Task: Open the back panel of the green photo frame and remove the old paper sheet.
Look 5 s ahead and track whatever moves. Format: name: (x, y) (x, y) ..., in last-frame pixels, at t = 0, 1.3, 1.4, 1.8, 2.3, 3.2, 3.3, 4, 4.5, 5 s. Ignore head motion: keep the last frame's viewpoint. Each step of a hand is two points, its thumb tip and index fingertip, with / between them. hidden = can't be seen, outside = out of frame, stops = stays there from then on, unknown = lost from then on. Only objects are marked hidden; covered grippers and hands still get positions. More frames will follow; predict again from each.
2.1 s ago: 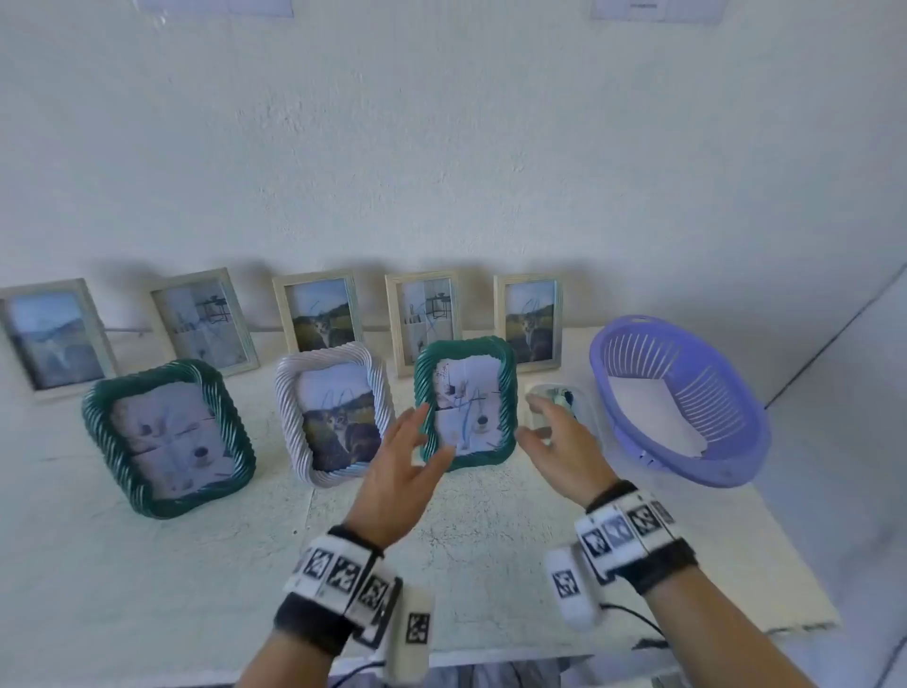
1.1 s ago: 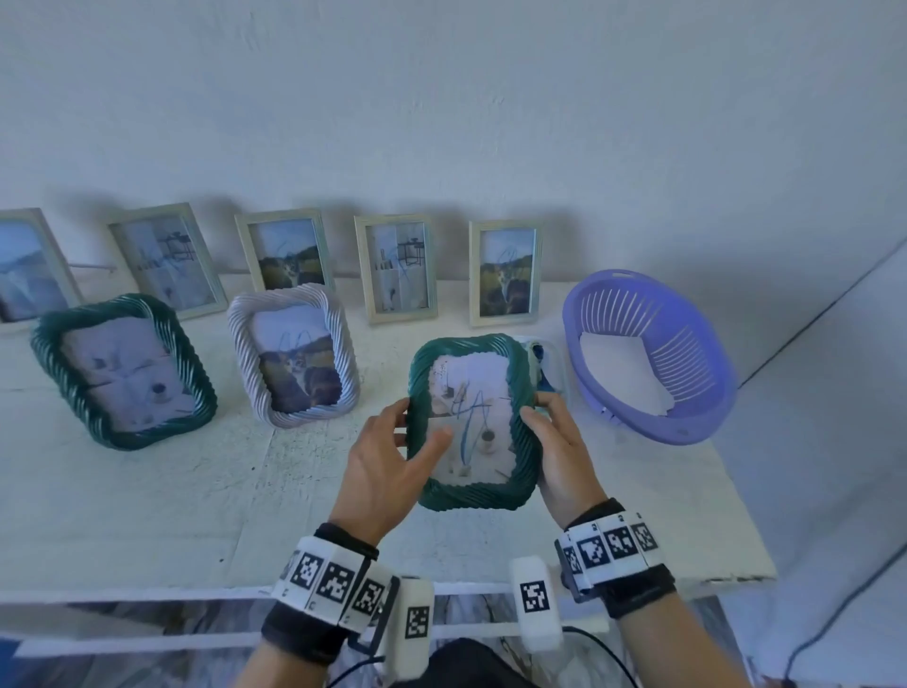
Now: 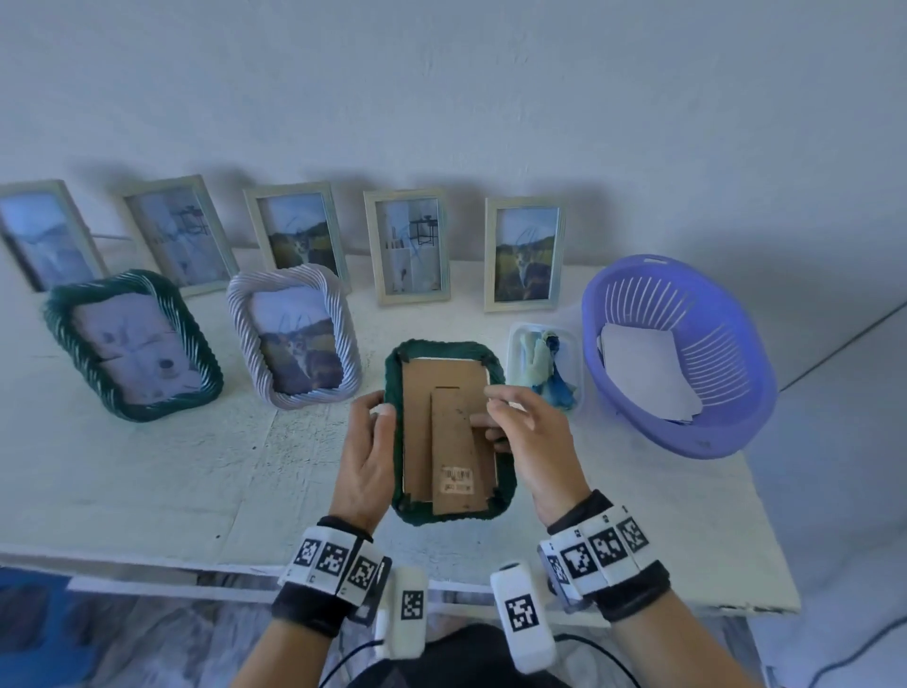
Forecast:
green woven-edge photo frame: (449, 431) (448, 449) stops
brown cardboard back panel: (448, 433) (448, 451) (448, 451) (448, 451) (448, 451) (448, 451) (448, 451) (447, 450) (445, 452) (444, 443)
left hand: (387, 404)/(399, 400) (404, 428)/(408, 400) (405, 429)/(409, 401) (405, 427)/(420, 379) (403, 423)/(413, 387) (435, 480)/(406, 404) (435, 480)/(406, 405) (418, 471)/(408, 416) (397, 484)/(410, 426) (394, 493)/(409, 434)
right hand: (494, 401)/(483, 394) (496, 420)/(484, 394) (500, 424)/(488, 402) (464, 442)/(462, 407) (462, 442)/(468, 412) (501, 498)/(477, 511) (502, 494)/(484, 509) (478, 495)/(457, 460) (464, 482)/(461, 477) (420, 460)/(440, 425)

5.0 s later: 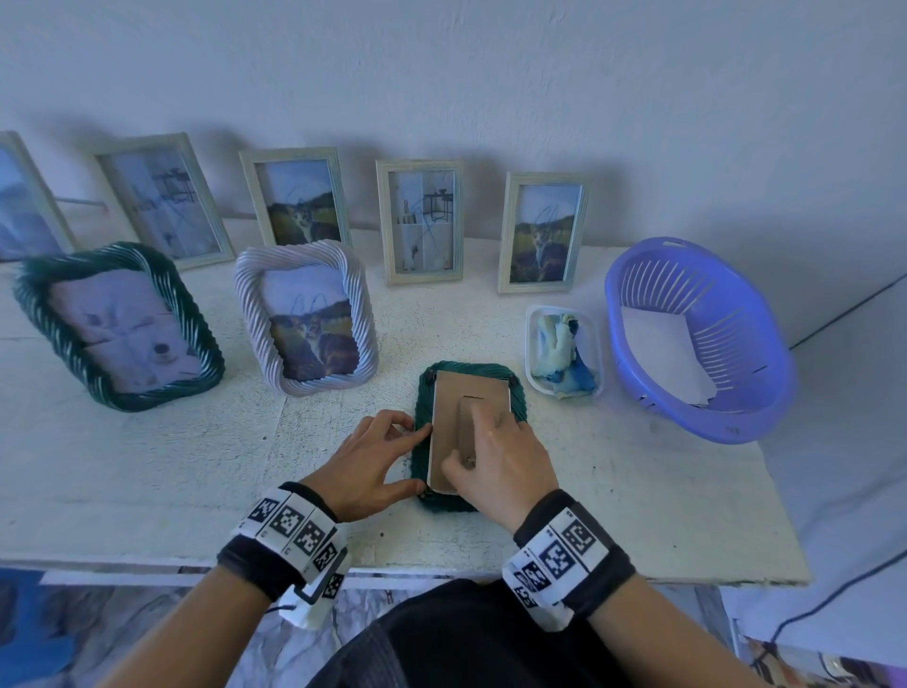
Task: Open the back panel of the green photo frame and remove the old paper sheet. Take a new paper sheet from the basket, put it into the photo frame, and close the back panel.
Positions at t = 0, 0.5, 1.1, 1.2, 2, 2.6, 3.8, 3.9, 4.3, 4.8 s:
brown cardboard back panel: (469, 430) (559, 431) (568, 451) (568, 451) (575, 457) stops
printed paper sheet: hidden (472, 436) (472, 436) (472, 436) (473, 419) (542, 403) (656, 437) stops
left hand: (425, 483)/(430, 421) (429, 485)/(432, 420) (426, 483)/(433, 420) (426, 483)/(433, 420) (425, 482)/(430, 422) (426, 478)/(432, 422) (640, 368)/(641, 347) (636, 373)/(635, 353) (629, 376)/(628, 348) (630, 379)/(626, 353)
right hand: (451, 449)/(467, 412) (581, 456)/(564, 420) (553, 466)/(555, 440) (546, 464)/(550, 443) (472, 472)/(473, 469) (586, 447)/(560, 399) (682, 480)/(668, 444) (684, 471)/(670, 435) (819, 435)/(808, 423) (652, 326)/(658, 298)

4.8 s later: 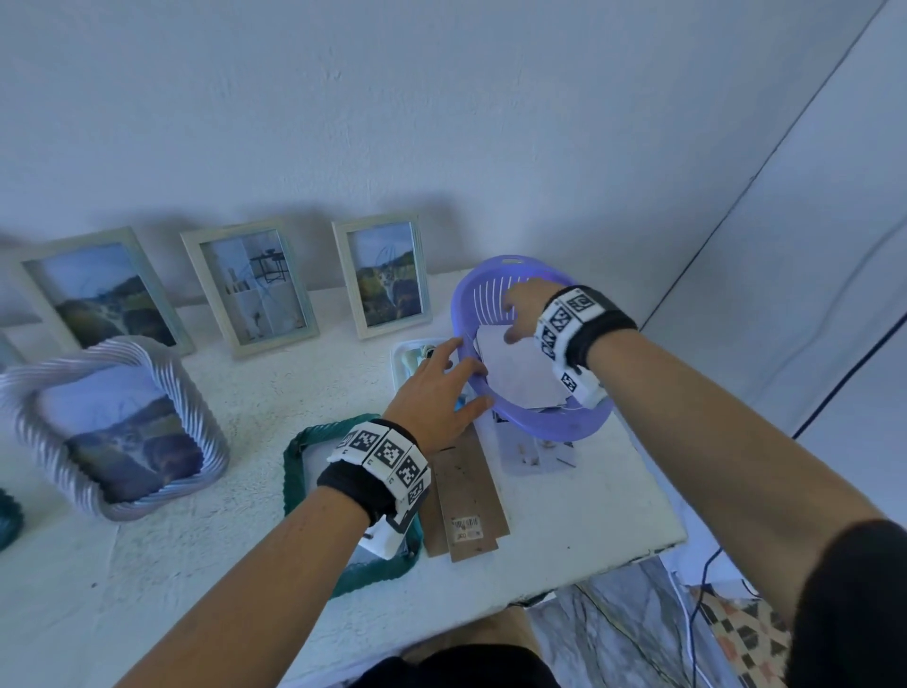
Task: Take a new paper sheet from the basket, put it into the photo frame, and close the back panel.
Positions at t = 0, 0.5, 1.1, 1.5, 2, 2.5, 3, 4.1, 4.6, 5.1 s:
brown cardboard back panel: (461, 491) (461, 491) (461, 491) (461, 491) (461, 491) (461, 491) (461, 491) (415, 493) (346, 504) (343, 506)
white-backed paper sheet: (520, 366) (515, 365) (517, 349) (425, 312) (315, 475) (307, 524) (305, 530) (229, 574) (229, 574) hidden
left hand: (488, 399)/(483, 374) (489, 398)/(482, 374) (489, 395)/(482, 354) (407, 333)/(410, 316) (315, 482)/(313, 473) (313, 520)/(297, 497) (313, 521)/(301, 478) (302, 525)/(294, 489) stops
right hand: (506, 340)/(507, 311) (512, 371)/(513, 332) (521, 300)/(512, 287) (464, 270)/(481, 258) (394, 449)/(393, 430) (378, 489)/(382, 469) (380, 490)/(383, 476) (390, 506)/(437, 480) (321, 514)/(369, 468) (321, 506)/(372, 470)

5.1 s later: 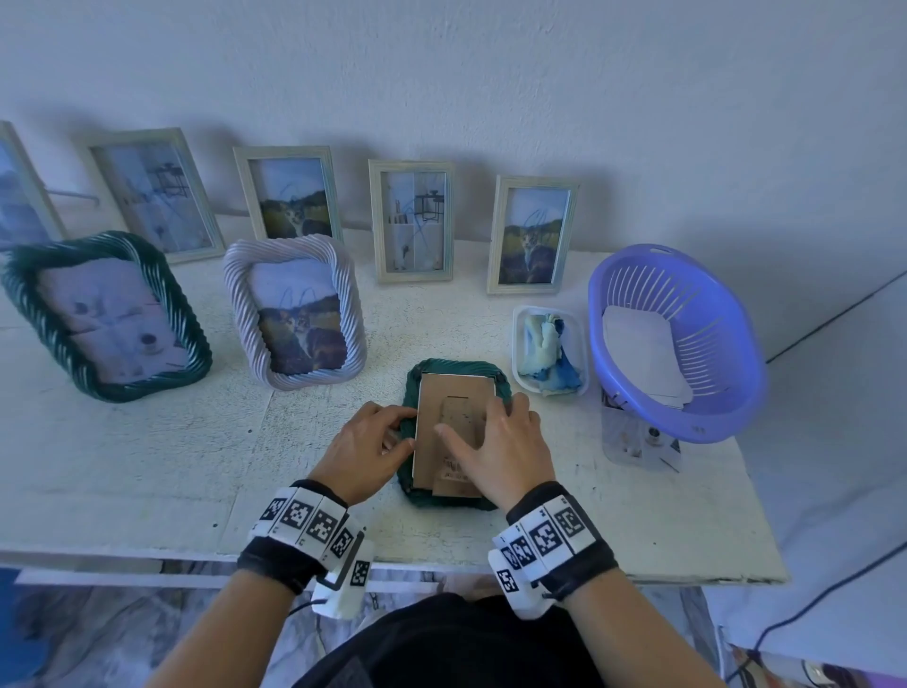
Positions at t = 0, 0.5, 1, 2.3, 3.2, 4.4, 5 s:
left hand: (413, 436)/(415, 408) (459, 471)/(456, 425) (460, 471)/(457, 423) (459, 471)/(457, 423) (459, 474)/(454, 426) (397, 484)/(401, 469) (415, 490)/(419, 464)
right hand: (440, 425)/(483, 411) (499, 478)/(506, 480) (497, 485)/(510, 482) (499, 491)/(504, 490) (501, 491)/(506, 491) (448, 512)/(436, 467) (450, 510)/(435, 468)

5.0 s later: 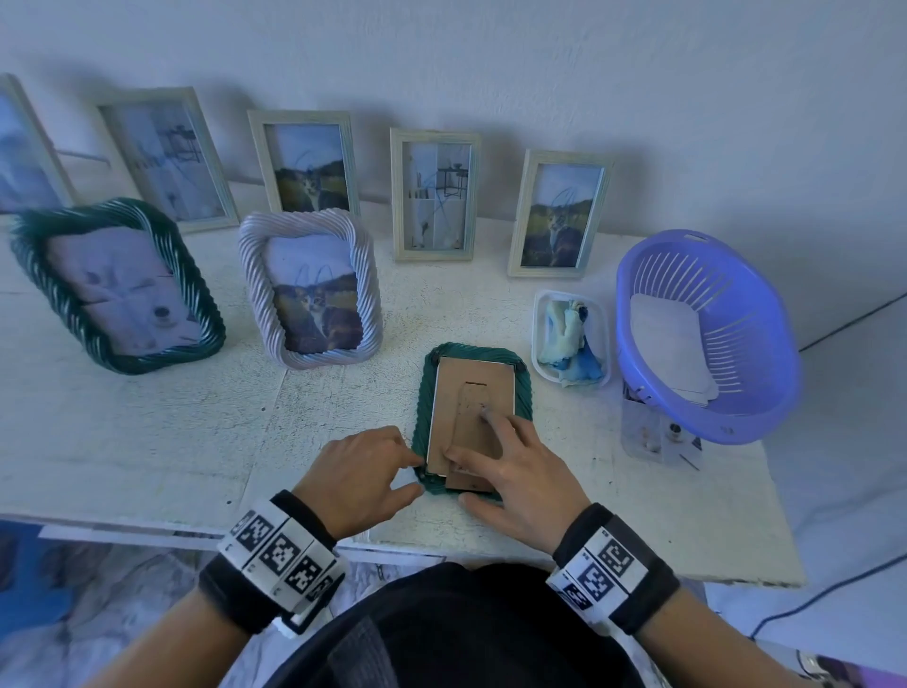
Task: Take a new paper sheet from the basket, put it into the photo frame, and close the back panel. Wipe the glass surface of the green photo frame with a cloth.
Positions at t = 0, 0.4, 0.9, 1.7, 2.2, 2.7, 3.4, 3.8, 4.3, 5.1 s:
green woven-edge photo frame: (472, 418) (472, 418) (473, 417) (476, 420) (475, 421) (475, 421) (473, 422) (473, 421) (473, 422) (514, 414)
left hand: (430, 478)/(433, 451) (428, 483)/(430, 455) (419, 475)/(431, 462) (487, 417)/(498, 385) (486, 420)/(496, 392) (483, 417)/(497, 385) (449, 375)/(435, 352) (440, 367)/(439, 355) (425, 390)/(423, 364) (461, 398)/(469, 369)
right hand: (464, 499)/(450, 455) (462, 500)/(451, 455) (461, 499)/(451, 454) (518, 402)/(526, 372) (523, 398)/(513, 375) (519, 399)/(511, 367) (490, 419)/(501, 380) (490, 420)/(501, 380) (488, 420)/(500, 379) (548, 390)/(538, 369)

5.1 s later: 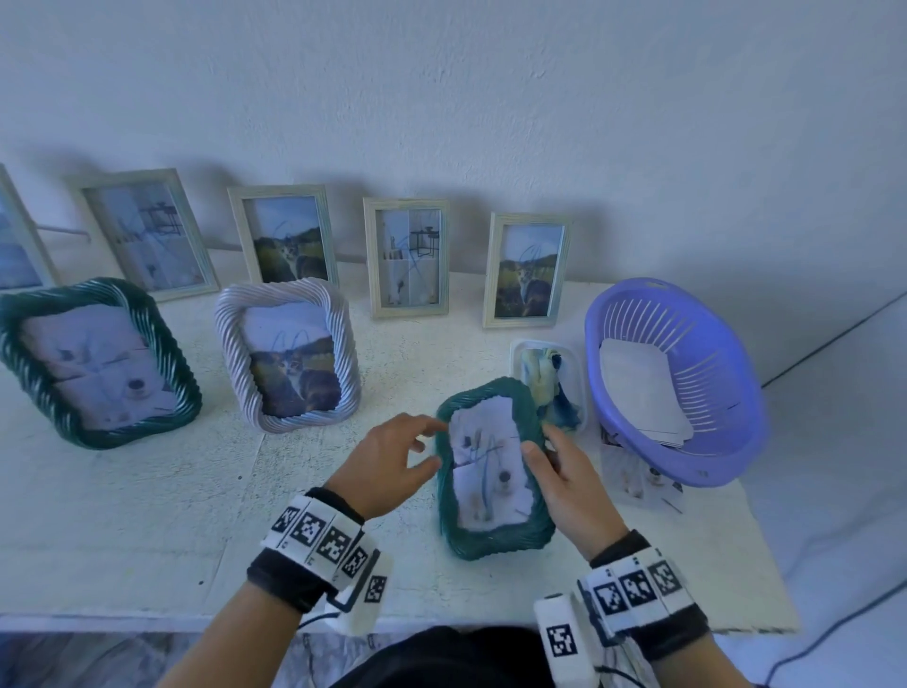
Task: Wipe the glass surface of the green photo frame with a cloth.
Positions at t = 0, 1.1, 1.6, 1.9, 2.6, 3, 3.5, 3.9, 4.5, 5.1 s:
green woven-edge photo frame: (493, 468) (453, 475) stops
white-backed paper sheet: (489, 464) (452, 472) (448, 471) (442, 476) (447, 475) stops
blue and pale green cloth: (548, 384) (543, 370) (461, 417) (443, 435) (440, 453) (451, 470) (461, 483) (465, 482) (456, 492) (452, 453)
left hand: (440, 455)/(447, 424) (415, 486)/(414, 431) (423, 526)/(423, 423) stops
right hand: (525, 442)/(514, 421) (540, 383)/(539, 357) (469, 442)/(455, 420) (458, 458)/(447, 451) (472, 477)/(457, 471) (474, 488)/(459, 485) (484, 498)/(473, 501) (491, 533)/(473, 521) (480, 515)/(472, 510) (479, 478)/(467, 468)

